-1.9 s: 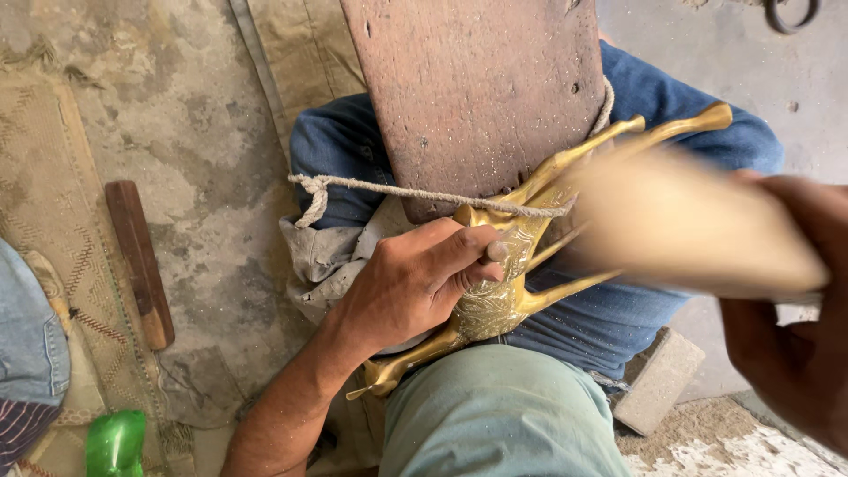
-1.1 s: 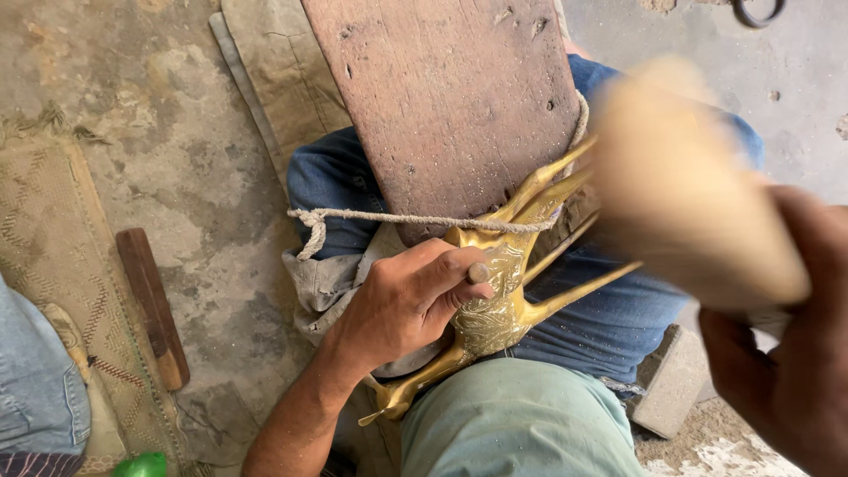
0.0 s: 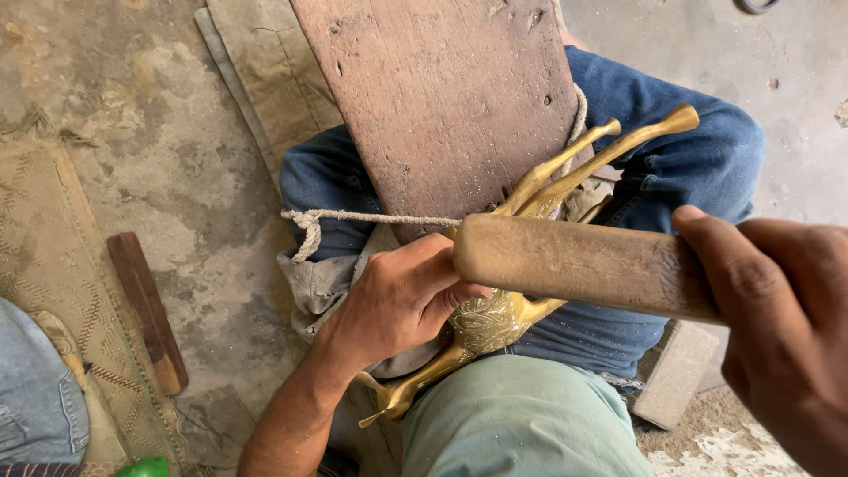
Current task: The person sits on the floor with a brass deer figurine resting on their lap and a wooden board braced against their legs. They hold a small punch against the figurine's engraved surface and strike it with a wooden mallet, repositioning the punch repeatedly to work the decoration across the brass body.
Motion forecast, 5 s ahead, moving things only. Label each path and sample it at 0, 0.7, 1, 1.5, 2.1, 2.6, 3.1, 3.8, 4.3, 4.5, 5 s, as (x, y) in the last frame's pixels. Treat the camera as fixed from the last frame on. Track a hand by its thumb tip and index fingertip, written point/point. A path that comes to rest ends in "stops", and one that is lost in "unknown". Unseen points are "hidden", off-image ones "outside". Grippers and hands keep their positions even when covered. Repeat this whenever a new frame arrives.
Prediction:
wooden mallet: (610, 268) (694, 183) (614, 186) (500, 190) (490, 104) (530, 62) (461, 148) (491, 195) (500, 209) (508, 145) (531, 134)
small metal punch: hidden (418, 274) (430, 270) (434, 279) (428, 268) (427, 273) (428, 274) (437, 276) stops
left hand: (485, 294)/(483, 263) (450, 292)/(427, 278) (458, 289)/(435, 277) (454, 290)/(436, 280) (459, 288)/(437, 278) (454, 290)/(433, 283) (452, 291)/(438, 279) (458, 294)/(436, 274) (456, 296)/(432, 269) (456, 294)/(434, 272) (456, 299)/(434, 276)
right hand: (739, 294)/(690, 204) (711, 236)/(640, 161) unknown

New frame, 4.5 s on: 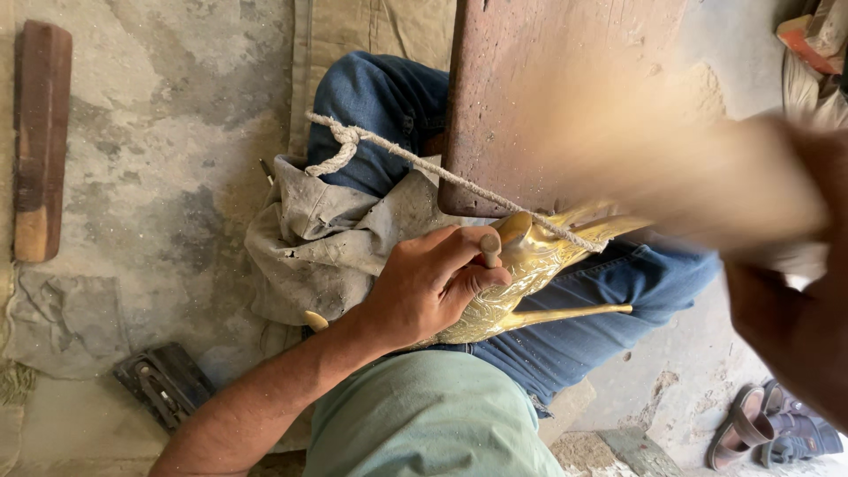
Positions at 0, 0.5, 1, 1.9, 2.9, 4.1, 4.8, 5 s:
wooden mallet: (676, 166) (701, 167) (772, 151) (674, 218) (537, 264) (748, 166) (712, 202) (599, 262)
small metal punch: (490, 254) (492, 257) (492, 262) (491, 269) hidden (542, 254) stops
left hand: (504, 279)/(498, 249) (505, 283)/(500, 253) (502, 287)/(495, 261) (475, 289)/(489, 276) (474, 299)/(487, 274) (534, 287)/(561, 240) (533, 290)/(569, 246) (522, 290)/(543, 252)
right hand: (741, 199)/(685, 160) (746, 218)/(695, 162) (716, 249)/(683, 179) (636, 262)/(641, 197) (639, 289)/(637, 228) (688, 290)/(696, 283) (668, 284)/(693, 250) (668, 298)/(697, 251)

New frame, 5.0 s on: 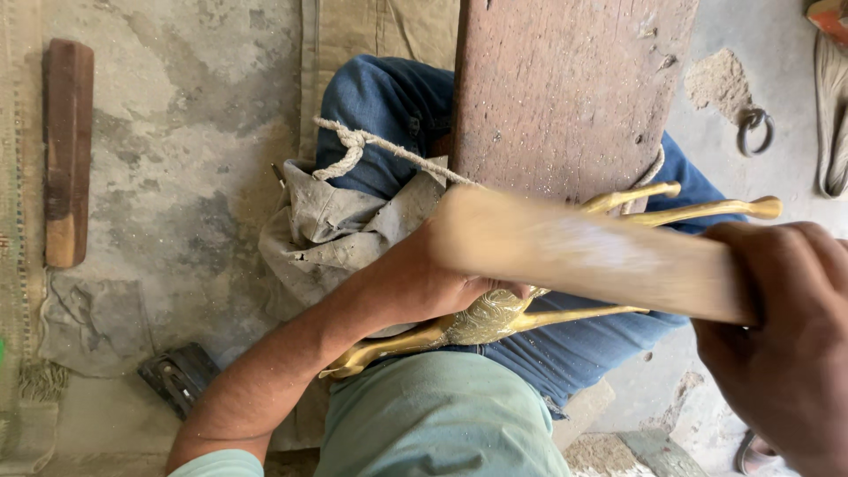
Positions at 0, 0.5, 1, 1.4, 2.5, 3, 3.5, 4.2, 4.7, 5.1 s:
wooden mallet: (610, 261) (784, 184) (729, 188) (597, 252) (623, 226) (635, 229) (617, 232) (736, 262) (763, 314) (751, 309)
small metal punch: (549, 260) (545, 259) (538, 265) (535, 263) (528, 255) (532, 259) (528, 266) (538, 277) (405, 229) (439, 227)
left hand: (529, 291)/(549, 251) (532, 289)/(556, 248) (518, 291)/(542, 261) (522, 292)/(539, 263) (533, 284)/(539, 252) (533, 284)/(554, 237) (531, 286)/(556, 243) (508, 291)/(528, 277) (438, 255)/(418, 243) (464, 256)/(450, 236)
right hand: (683, 298)/(713, 249) (671, 284)/(707, 254) (691, 307)/(722, 255) (695, 293)/(714, 240) (680, 302)/(709, 267) (673, 293)/(699, 264) (671, 292)/(696, 272) (668, 335)/(700, 313) (705, 306)/(725, 310) (674, 310)/(692, 310)

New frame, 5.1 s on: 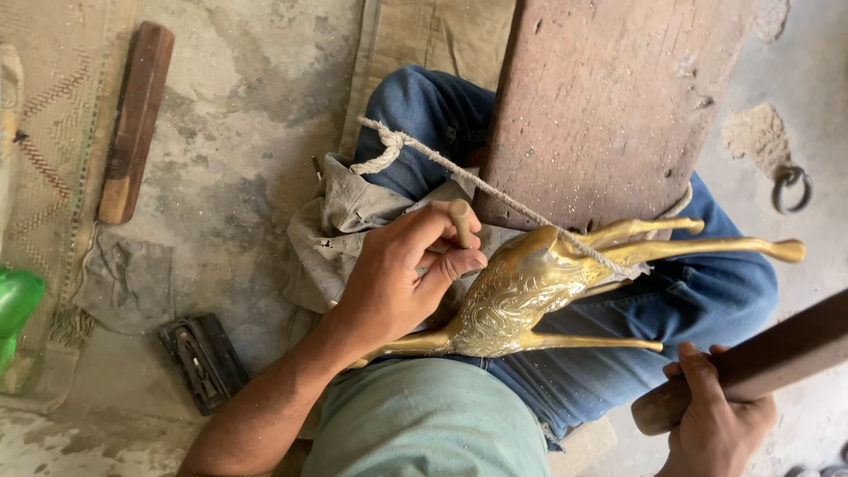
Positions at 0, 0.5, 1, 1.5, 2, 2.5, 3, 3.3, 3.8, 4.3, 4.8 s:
wooden mallet: (768, 360) (789, 337) (827, 347) (723, 230) (705, 288) (818, 321) (668, 239) (622, 274) (632, 266) (750, 235) (610, 247)
small metal punch: (462, 227) (550, 239) (574, 267) (569, 271) (555, 260) (565, 264) (553, 264) (558, 264) (565, 264) (573, 264) (541, 262)
left hand: (482, 257)/(471, 236) (559, 275)/(560, 239) (564, 295)/(588, 249) (549, 298)/(589, 261) (553, 288)/(582, 245) (556, 292)/(579, 248) (543, 292)/(555, 265) (531, 288)/(547, 268) (529, 286)/(543, 265) (558, 287)/(593, 238) (548, 284)/(548, 261)
right hand: (687, 351)/(706, 354) (713, 333)/(762, 316) (723, 338)/(800, 305) (721, 326)/(773, 262) (732, 351)/(771, 306) (744, 342)/(771, 309) (716, 319)/(753, 254) (720, 330)/(753, 266) (726, 340)/(754, 283) (713, 325)/(749, 304) (685, 308)/(739, 264)

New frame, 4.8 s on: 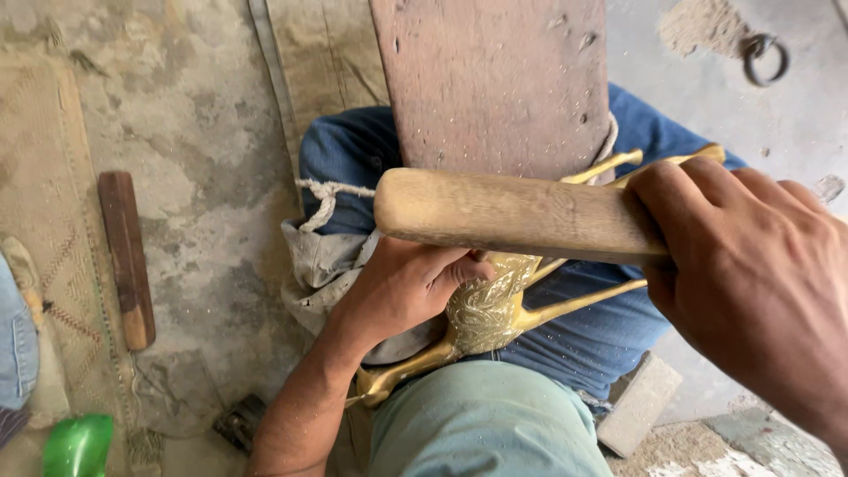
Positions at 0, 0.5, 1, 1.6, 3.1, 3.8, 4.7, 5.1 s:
wooden mallet: (537, 217) (558, 207) (604, 117) (519, 143) (543, 91) (499, 138) (490, 177) (544, 85)
small metal punch: (477, 256) (482, 253) (448, 229) (457, 224) (458, 229) (453, 230) stops
left hand: (492, 274)/(482, 253) (494, 274)/(489, 247) (471, 261)/(454, 232) (479, 259)/(455, 236) (471, 266)/(456, 239) stops
right hand: (628, 248)/(656, 189) (652, 249)/(668, 192) (638, 227)/(677, 147) (647, 171)/(595, 106) (627, 185)/(595, 104) (618, 177)/(555, 121) (605, 183)/(585, 117) (594, 186)/(585, 124)

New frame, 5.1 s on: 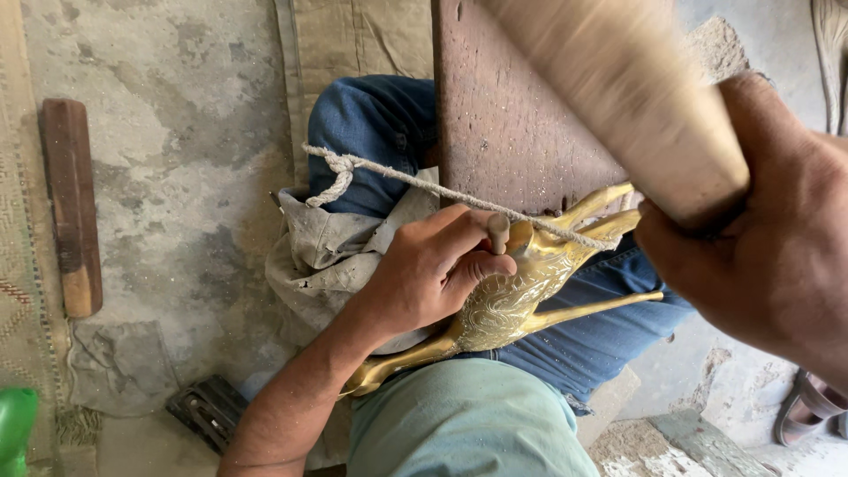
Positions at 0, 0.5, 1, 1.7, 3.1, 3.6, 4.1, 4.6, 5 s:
wooden mallet: (636, 93) (618, 112) (606, 122) (587, 141) (552, 190) (533, 202) (661, 112) (654, 118) (527, 205)
small metal punch: (498, 236) (497, 238) (506, 236) (473, 222) (488, 254) (487, 256) (483, 246) (475, 253) (481, 258)
left hand: (512, 273)/(501, 240) (512, 275)/(498, 244) (515, 275)/(507, 232) (497, 262)/(486, 235) (501, 288)/(491, 258) (499, 286)/(486, 264) (497, 282)/(488, 260) (493, 280)/(479, 260) (492, 283)/(484, 265)
right hand: (667, 208)/(675, 143) (649, 209)/(649, 140) (689, 204)/(661, 168) (678, 207)/(668, 173) (676, 220)/(651, 169) (629, 209)/(605, 135) (646, 206)/(631, 143) (622, 201)/(629, 143) (645, 205)/(637, 152)

